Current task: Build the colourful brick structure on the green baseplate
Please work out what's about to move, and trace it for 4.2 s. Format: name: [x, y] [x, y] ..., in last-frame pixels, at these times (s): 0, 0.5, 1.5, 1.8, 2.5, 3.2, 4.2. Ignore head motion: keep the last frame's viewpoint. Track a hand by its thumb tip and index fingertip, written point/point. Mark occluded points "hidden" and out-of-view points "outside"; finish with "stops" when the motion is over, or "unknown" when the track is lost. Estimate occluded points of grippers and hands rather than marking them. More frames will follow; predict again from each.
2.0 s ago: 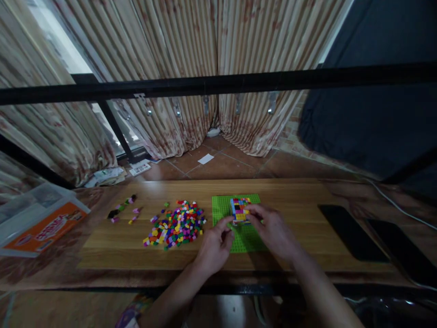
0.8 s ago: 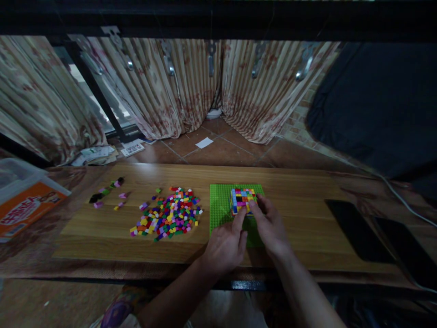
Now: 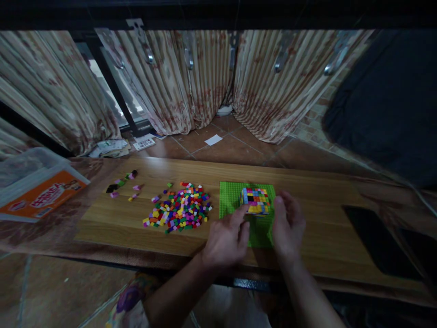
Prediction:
left hand: [245, 224]/[247, 205] [196, 213]/[206, 214] [180, 191]/[188, 186] [186, 193]/[195, 187] [239, 220]/[247, 212] [250, 231]/[256, 208] [250, 233]/[255, 207]
right hand: [278, 199]/[278, 193] [215, 241]/[208, 240] [208, 223]/[207, 217] [207, 222]/[205, 221] [263, 208]/[262, 206] [265, 204]/[263, 200] [258, 201]/[262, 191]

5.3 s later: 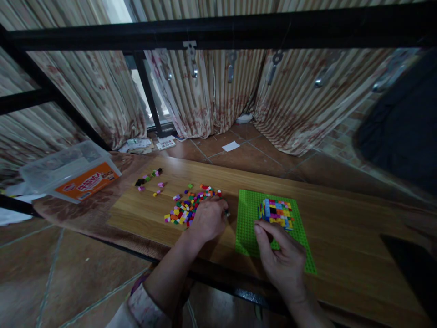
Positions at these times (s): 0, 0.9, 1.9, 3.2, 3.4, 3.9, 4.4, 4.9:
small white brick: [228, 214] [236, 216] [236, 216] [236, 216] [236, 216] [236, 216] [236, 216] [246, 218]
left hand: [221, 215]/[227, 213] [229, 212]/[232, 214] [256, 226]/[260, 214] [273, 257]/[280, 224] [272, 257]/[277, 223] [273, 257]/[279, 223] [232, 216]/[236, 215] [234, 218]/[235, 223]
right hand: [258, 232]/[254, 227] [254, 224]/[249, 223] [274, 222]/[268, 217] [291, 219]/[292, 211] [281, 218]/[290, 207] [280, 219]/[289, 206] [303, 219]/[309, 210] [292, 222]/[292, 215]

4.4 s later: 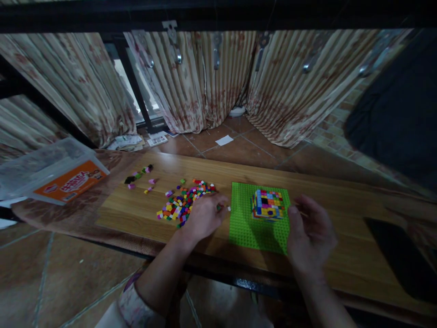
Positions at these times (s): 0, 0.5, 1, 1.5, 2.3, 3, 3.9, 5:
small white brick: [229, 209] [239, 210] [250, 211] [253, 211] [266, 209] [266, 207] stops
left hand: [225, 208]/[229, 208] [227, 210]/[228, 215] [251, 213]/[251, 207] [257, 215]/[255, 208] [264, 231]/[270, 211] [263, 232]/[269, 210] stops
right hand: [293, 208]/[299, 198] [282, 211]/[282, 204] [254, 221]/[253, 210] [255, 221]/[251, 214] [269, 212]/[267, 206] [271, 212]/[271, 204] [273, 211]/[269, 209] [272, 205]/[271, 204]

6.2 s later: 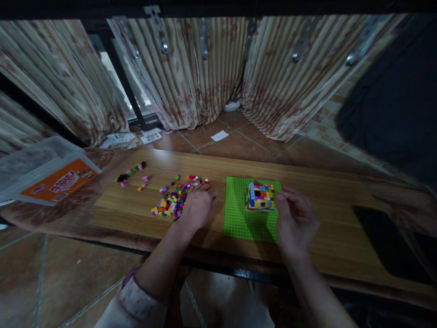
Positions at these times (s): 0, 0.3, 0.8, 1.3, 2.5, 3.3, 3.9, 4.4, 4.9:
left hand: [214, 198]/[216, 201] [236, 204]/[238, 198] [247, 214]/[253, 196] [246, 211]/[251, 199] [255, 223]/[259, 204] [255, 224]/[259, 203] [199, 179]/[196, 168] [192, 176]/[190, 166] [205, 185]/[206, 179]
right hand: [281, 197]/[277, 197] [263, 203]/[259, 201] [251, 211]/[249, 212] [264, 204]/[262, 204] [265, 201]/[269, 198] [265, 200]/[267, 196] [233, 215]/[227, 210] [215, 207]/[209, 198] [214, 203]/[211, 202]

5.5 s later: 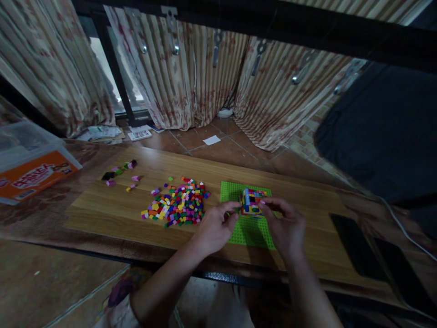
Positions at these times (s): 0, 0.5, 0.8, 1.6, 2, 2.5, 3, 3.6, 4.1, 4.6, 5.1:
small pink brick: [262, 202] [249, 208] [250, 208] hidden hidden hidden hidden hidden hidden hidden hidden
left hand: [237, 215]/[243, 205] [243, 223]/[252, 207] [244, 223]/[251, 206] [243, 224]/[251, 207] [228, 206]/[233, 194] [194, 180]/[194, 171] [211, 193]/[216, 188] [242, 223]/[250, 209] [246, 226]/[252, 210] [246, 227]/[252, 210] [222, 200]/[225, 187]
right hand: [261, 204]/[262, 203] [254, 207]/[250, 206] [254, 206]/[254, 200] [255, 202]/[258, 196] [265, 204]/[267, 195] [208, 220]/[204, 214] [225, 213]/[221, 210] [253, 211]/[253, 209] [262, 206]/[261, 204] [254, 203]/[262, 194] [281, 205]/[283, 197]

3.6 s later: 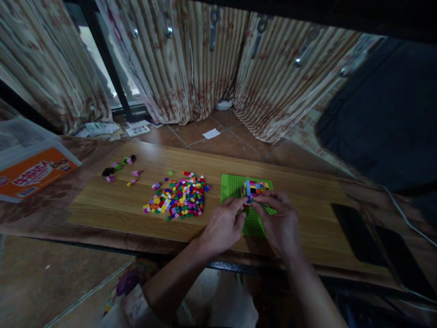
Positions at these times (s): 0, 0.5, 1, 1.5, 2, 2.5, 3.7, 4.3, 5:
left hand: [243, 214]/[251, 201] [247, 217]/[253, 201] [247, 218]/[253, 201] [222, 192]/[226, 179] [186, 169]/[184, 162] [169, 165]/[166, 159] [201, 188]/[205, 191] [208, 197]/[210, 203] [214, 187]/[216, 184]
right hand: [254, 202]/[254, 200] [263, 197]/[262, 196] [254, 194]/[263, 185] [282, 195]/[284, 187] [204, 218]/[200, 213] [202, 215]/[200, 215] [204, 195]/[209, 187] [206, 199]/[207, 196] [214, 200]/[205, 199]

